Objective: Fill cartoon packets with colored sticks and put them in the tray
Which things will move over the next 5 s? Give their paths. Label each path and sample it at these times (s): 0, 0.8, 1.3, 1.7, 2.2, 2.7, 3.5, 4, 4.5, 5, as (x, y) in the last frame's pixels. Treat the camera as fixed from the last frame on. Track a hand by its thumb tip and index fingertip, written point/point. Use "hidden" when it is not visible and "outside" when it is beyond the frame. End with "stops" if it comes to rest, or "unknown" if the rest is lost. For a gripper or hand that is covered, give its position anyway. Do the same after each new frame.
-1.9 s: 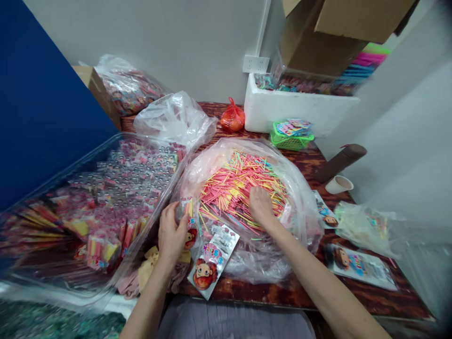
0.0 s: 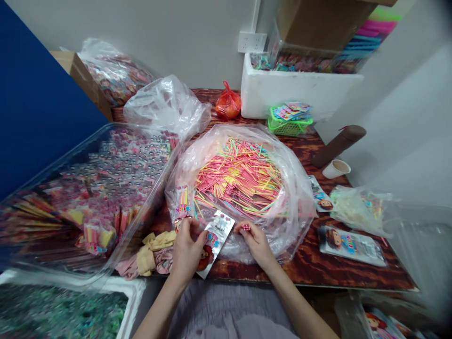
cartoon packet: (210, 244) (202, 242) (201, 238) (204, 240) (204, 243) (211, 242) (213, 239) (213, 241) (204, 243) (183, 214)
bunch of pink sticks: (245, 228) (246, 227) (245, 225) (238, 196) (250, 205) (258, 217) (236, 213) (226, 221) (209, 235) (185, 206)
left hand: (204, 230)/(198, 227) (203, 226)/(201, 223) (199, 216)/(198, 225) (202, 220)/(205, 221) (204, 220)/(205, 229) (213, 227)/(216, 227) (217, 229)/(221, 232) (217, 229)/(218, 226) (207, 222)/(210, 222) (177, 196)/(177, 197)
right hand: (240, 228)/(237, 232) (240, 228)/(236, 232) (241, 226)/(239, 229) (241, 203)/(235, 203) (243, 206)/(242, 203) (256, 212)/(254, 212) (232, 207)/(230, 208) (231, 217)/(228, 205) (214, 225)/(207, 228) (239, 194)/(234, 194)

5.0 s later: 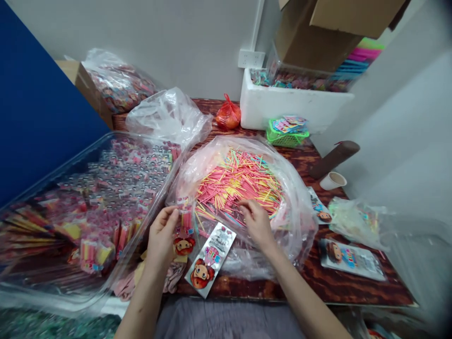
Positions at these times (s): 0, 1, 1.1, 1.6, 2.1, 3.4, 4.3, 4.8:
cartoon packet: (184, 229) (184, 229) (186, 227) (187, 216) (185, 219) stops
cartoon packet: (211, 260) (211, 260) (211, 260) (211, 260) (211, 260) (211, 260) (216, 250) (209, 255)
bunch of pink and yellow sticks: hidden hidden hidden hidden (250, 196) (248, 228) stops
left hand: (180, 211)/(179, 211) (176, 206)/(179, 208) (173, 206)/(177, 205) (198, 210)/(189, 195) (234, 209)/(232, 197) (218, 239)/(212, 227) (212, 232)/(213, 218) (205, 224)/(204, 235)
right hand: (241, 207)/(236, 207) (252, 196)/(250, 197) (254, 196)/(251, 196) (252, 196)/(250, 201) (253, 196)/(247, 199) (243, 230)/(237, 232) stops

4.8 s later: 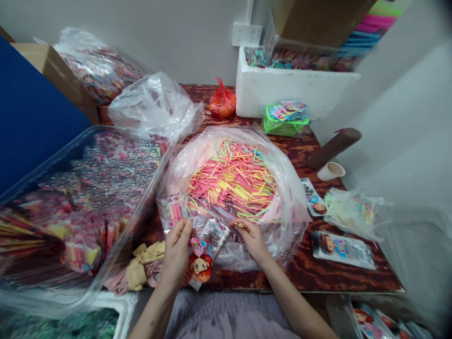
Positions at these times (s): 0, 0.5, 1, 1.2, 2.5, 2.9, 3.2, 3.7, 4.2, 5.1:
cartoon packet: (200, 251) (200, 249) (204, 248) (207, 248) (187, 253) (167, 226) (170, 226) (172, 229) (178, 228) (175, 230)
bunch of pink and yellow sticks: (241, 225) (247, 195) (241, 202) (234, 200) (191, 235) (168, 215) (170, 214) (172, 217) stops
single thin colored stick: hidden hidden hidden hidden hidden hidden hidden (262, 196) (337, 224) hidden
left hand: (193, 222)/(193, 232) (197, 221)/(199, 229) (207, 228)/(211, 231) (210, 229)/(214, 233) (185, 227)/(189, 222) (157, 225)/(158, 224) (165, 223)/(164, 218) (162, 220)/(160, 217) (173, 205)/(166, 197) (169, 206)/(163, 201)
right hand: (235, 225)/(230, 227) (245, 202)/(239, 204) (239, 195)/(240, 192) (233, 193)/(234, 189) (201, 224)/(194, 220) (239, 179)/(233, 177) (239, 177)/(234, 177) (270, 194)/(271, 195) (352, 225)/(354, 226) (247, 168)/(243, 166)

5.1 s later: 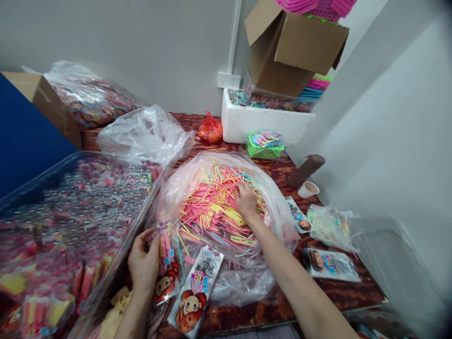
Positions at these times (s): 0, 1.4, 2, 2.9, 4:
left hand: (160, 236)/(153, 229) (172, 256)/(168, 246) (197, 264)/(198, 274) (188, 262)/(193, 259) (232, 277)/(242, 279)

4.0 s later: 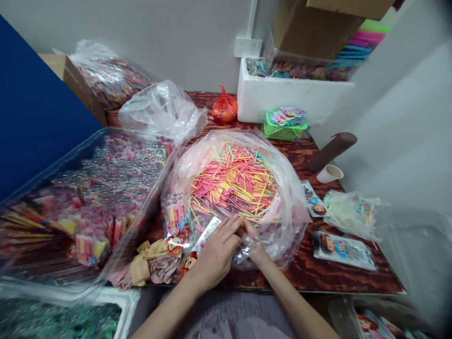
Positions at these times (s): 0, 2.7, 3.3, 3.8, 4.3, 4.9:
cartoon packet: hidden hidden (180, 241) (192, 250) (191, 250) (195, 251)
bunch of pink and yellow sticks: (244, 227) (252, 221) (252, 222) (249, 221) (252, 214) (243, 216)
right hand: (237, 228)/(232, 225) (247, 223)/(242, 225) (248, 223)/(243, 225) (245, 223)/(240, 226) (251, 215)/(247, 216) (251, 221)/(245, 221)

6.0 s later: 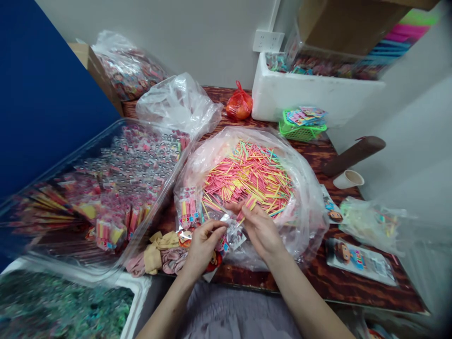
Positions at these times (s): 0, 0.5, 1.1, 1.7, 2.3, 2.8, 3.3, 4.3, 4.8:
cartoon packet: (222, 240) (217, 240) (188, 223) (189, 220) (189, 213) (185, 217) stops
bunch of pink and yellow sticks: (246, 209) (222, 230) (188, 214) (189, 206) stops
bunch of mostly yellow sticks: hidden hidden hidden hidden (259, 196) (258, 217) (259, 219) (259, 223) (261, 218)
left hand: (225, 227)/(228, 228) (217, 226)/(219, 222) (187, 208)/(185, 205) (184, 200)/(177, 193) (209, 212)/(203, 194) (241, 227)/(244, 207) (226, 235)/(221, 223) (215, 223)/(219, 224) (211, 221)/(214, 219)
right hand: (241, 206)/(235, 209) (231, 217)/(224, 213) (248, 202)/(248, 198) (255, 194)/(253, 194) (256, 202)/(254, 207) (253, 219)/(249, 219) (253, 220)/(249, 220) (252, 222)/(245, 221) (254, 216)/(250, 214)

